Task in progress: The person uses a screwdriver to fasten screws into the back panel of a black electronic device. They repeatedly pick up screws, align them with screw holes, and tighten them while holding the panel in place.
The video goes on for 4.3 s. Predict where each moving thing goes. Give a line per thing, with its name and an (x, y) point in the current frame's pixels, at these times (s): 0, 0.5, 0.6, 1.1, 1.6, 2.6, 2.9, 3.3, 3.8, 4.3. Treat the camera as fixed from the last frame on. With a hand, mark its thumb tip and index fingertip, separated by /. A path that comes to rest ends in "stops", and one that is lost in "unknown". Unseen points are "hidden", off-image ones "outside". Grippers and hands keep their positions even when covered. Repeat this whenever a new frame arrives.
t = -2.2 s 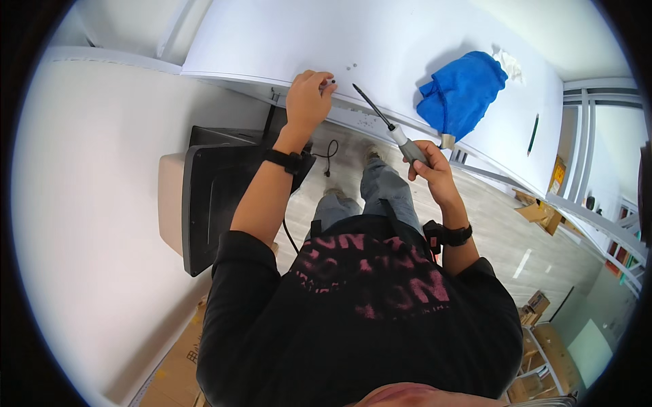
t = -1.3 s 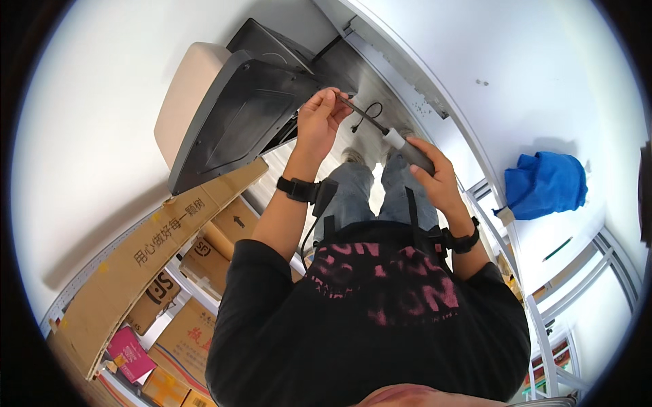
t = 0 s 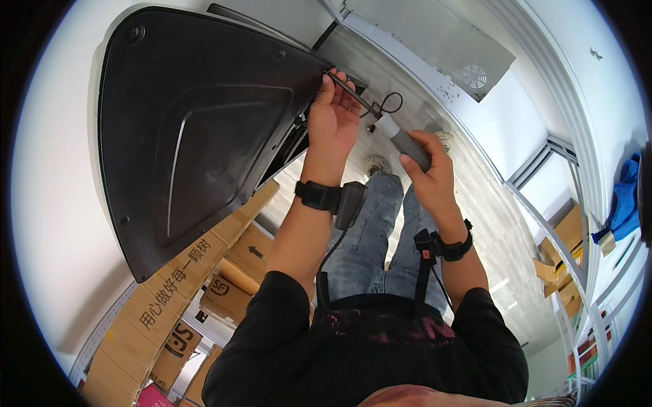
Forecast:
gray-handled screwdriver: (386, 125) (385, 118) (387, 118) (386, 119) (388, 115) (389, 115) (390, 115) (389, 117) (417, 135) (579, 180)
left hand: (322, 78)/(332, 73) (322, 78)/(333, 73) (323, 79)/(334, 73) (338, 82)/(350, 76) (344, 81)/(358, 79) (352, 85)/(361, 80) (352, 83)/(360, 78) (353, 82)/(357, 90) (373, 88)/(385, 90) (579, 38)/(574, 22)
right hand: (403, 157)/(411, 135) (408, 154)/(416, 128) (411, 154)/(423, 126) (422, 147)/(438, 126) (423, 148)/(441, 125) (425, 145)/(434, 125) (428, 140)/(430, 132) (411, 149)/(426, 132) (434, 165)/(437, 147) (576, 223)/(576, 191)

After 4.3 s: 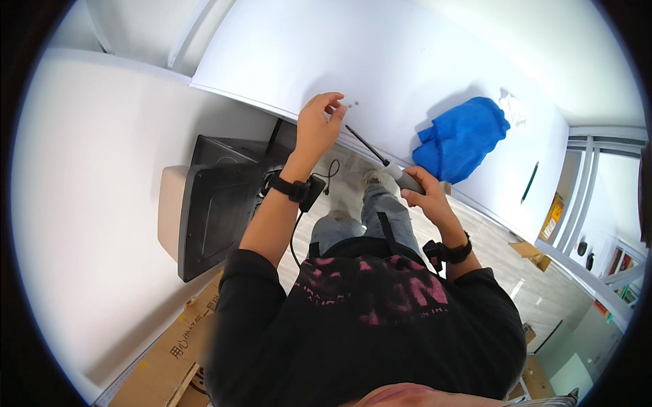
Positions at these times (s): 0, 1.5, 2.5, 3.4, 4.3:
gray-handled screwdriver: (393, 170) (271, 278) (274, 258) (273, 255) (269, 255)
small silver screw: (350, 106) (242, 270) (243, 242) hidden hidden
left hand: (343, 106)/(341, 98) (237, 268)/(241, 267) (243, 244)/(246, 241) (240, 244)/(231, 242) (239, 244)/(231, 241)
right hand: (402, 193)/(401, 176) (283, 286)/(280, 275) (285, 270)/(283, 259) (285, 264)/(289, 254) (283, 265)/(289, 251)

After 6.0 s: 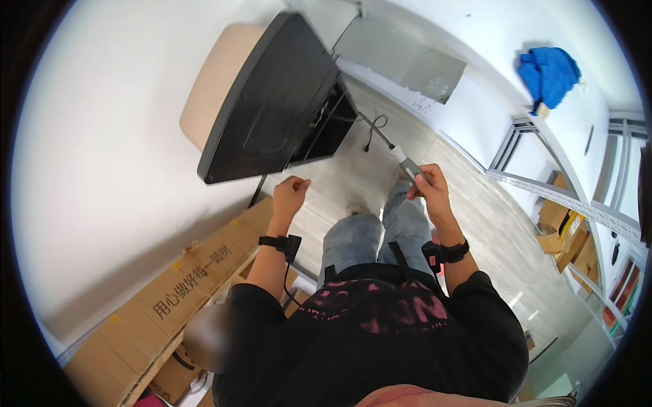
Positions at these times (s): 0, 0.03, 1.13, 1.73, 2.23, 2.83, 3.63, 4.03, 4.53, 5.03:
gray-handled screwdriver: (397, 154) (403, 149) (482, 83) (407, 109) (349, 187) (307, 194) (303, 188) (298, 190) stops
small silver screw: (468, 14) (468, 14) (448, 24) (342, 83) (296, 176) (266, 177) hidden hidden hidden hidden
left hand: (308, 180)/(302, 180) (314, 176)/(308, 177) (431, 12)/(435, 20) (334, 81)/(342, 85) (292, 171)/(300, 173) (266, 176)/(274, 173) (266, 169)/(253, 164) stops
right hand: (418, 173)/(415, 171) (424, 171)/(422, 167) (502, 111)/(498, 98) (437, 128)/(431, 110) (367, 200)/(368, 185) (321, 209)/(324, 199) (324, 207)/(331, 190) (322, 205)/(332, 186) stops

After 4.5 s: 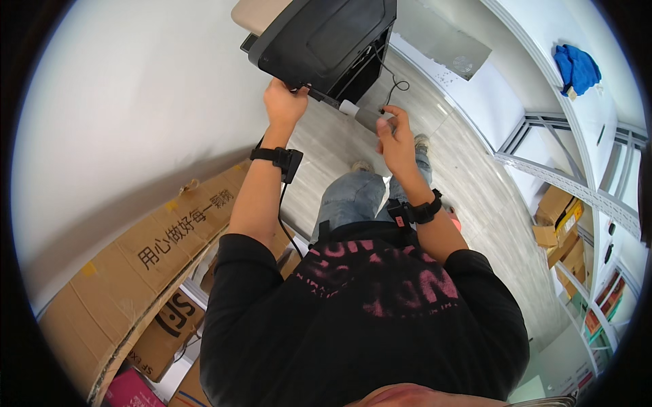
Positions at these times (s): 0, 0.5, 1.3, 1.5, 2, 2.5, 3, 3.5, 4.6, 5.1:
gray-handled screwdriver: (348, 108) (351, 107) (402, 125) (443, 109) (456, 87) (427, 72) (437, 65) (472, 104) (474, 93) (474, 93)
left hand: (305, 87)/(293, 81) (306, 88)/(294, 82) (311, 86)/(292, 76) (321, 97)/(300, 83) (384, 117)/(372, 112) (422, 86)/(416, 77) (432, 74)/(430, 62) (428, 87)/(427, 83) (437, 82)/(436, 80) (437, 84)/(437, 82)
right hand: (374, 127)/(388, 108) (375, 125)/(389, 110) (423, 127)/(417, 117) (473, 125)/(463, 116) (469, 106)/(463, 101) (420, 99)/(424, 88) (442, 77)/(434, 64) (478, 121)/(478, 109) (451, 75)/(453, 72) (453, 76)/(454, 75)

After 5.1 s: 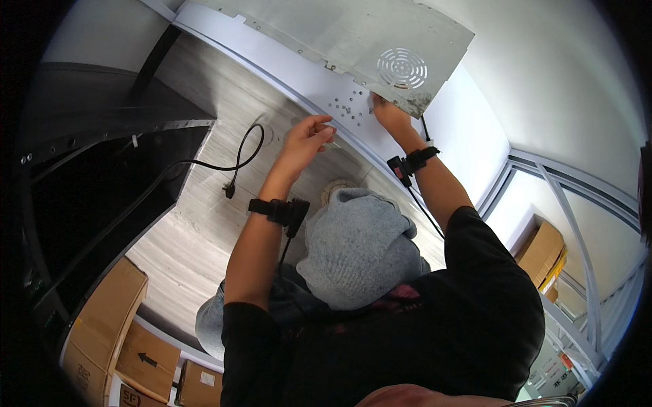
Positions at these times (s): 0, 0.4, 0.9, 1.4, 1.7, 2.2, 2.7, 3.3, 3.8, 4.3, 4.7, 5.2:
gray-handled screwdriver: (429, 143) (429, 143) (429, 143) (420, 120) (468, 156) (255, 95) (268, 105) (255, 117) (250, 123) (248, 128) (247, 133) (242, 132)
gray metal panel with round vent: (348, 36) (348, 36) (348, 36) (348, 36) (348, 36) (348, 36) (348, 36) (333, 20) (332, 19) (332, 18) (328, 20) (326, 20)
left hand: (329, 128)/(331, 119) (338, 125)/(345, 129) (343, 128)/(346, 132) (328, 132)/(333, 128) (332, 142)/(337, 137) (315, 115)/(316, 96) (288, 126)/(293, 123) (278, 136)/(283, 133) (275, 139)/(279, 136) (273, 141)/(278, 139) stops
right hand: (375, 92)/(377, 90) (349, 136)/(349, 130) (356, 138)/(359, 132) (423, 124)/(427, 122) (478, 138)/(480, 139) (282, 22)/(294, 19) (375, 132)/(369, 126) (394, 89)/(386, 94) (400, 81)/(393, 88) (397, 74)/(390, 83) (394, 76)/(387, 85) (399, 71)/(392, 83)

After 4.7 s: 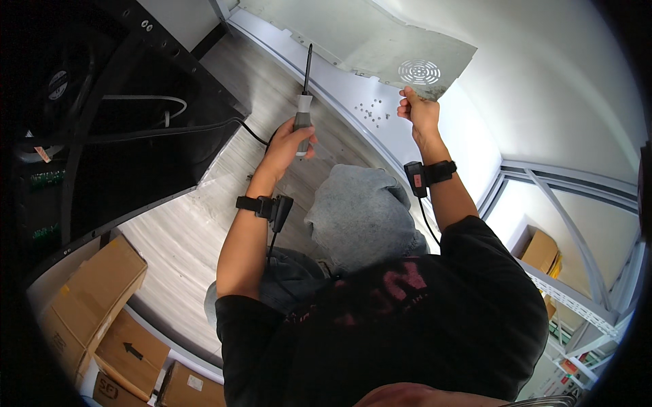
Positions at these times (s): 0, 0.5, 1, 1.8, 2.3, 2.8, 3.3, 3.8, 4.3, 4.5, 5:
gray-handled screwdriver: (304, 104) (300, 103) (292, 100) (294, 60) (263, 150) (184, 207) (181, 199) (155, 246) (192, 390) outside outside
gray metal panel with round vent: (362, 39) (361, 37) (358, 27) outside (379, 41) (332, 67) (334, 61) (322, 72) (300, 114) (296, 121) (220, 137)
black power cord: (255, 136) (255, 136) (255, 136) (255, 136) (255, 136) (255, 136) (250, 182) (211, 199) (224, 216) (219, 244) (225, 291)
left hand: (310, 128)/(313, 129) (309, 125)/(311, 127) (302, 125)/(303, 124) (318, 85)/(308, 91) (282, 165)/(274, 161) (235, 199)/(228, 184) (233, 196)/(224, 187) (208, 235)/(204, 227) (248, 347)/(239, 335) (252, 390)/(243, 376) outside
right hand: (406, 87)/(400, 94) (411, 82)/(405, 91) (450, 60)/(446, 72) outside/(550, 2) (539, 2)/(545, 20) (542, 64)/(571, 111) (525, 94)/(545, 121) (531, 98)/(542, 108) (532, 111)/(550, 130) (525, 110)/(549, 127) outside

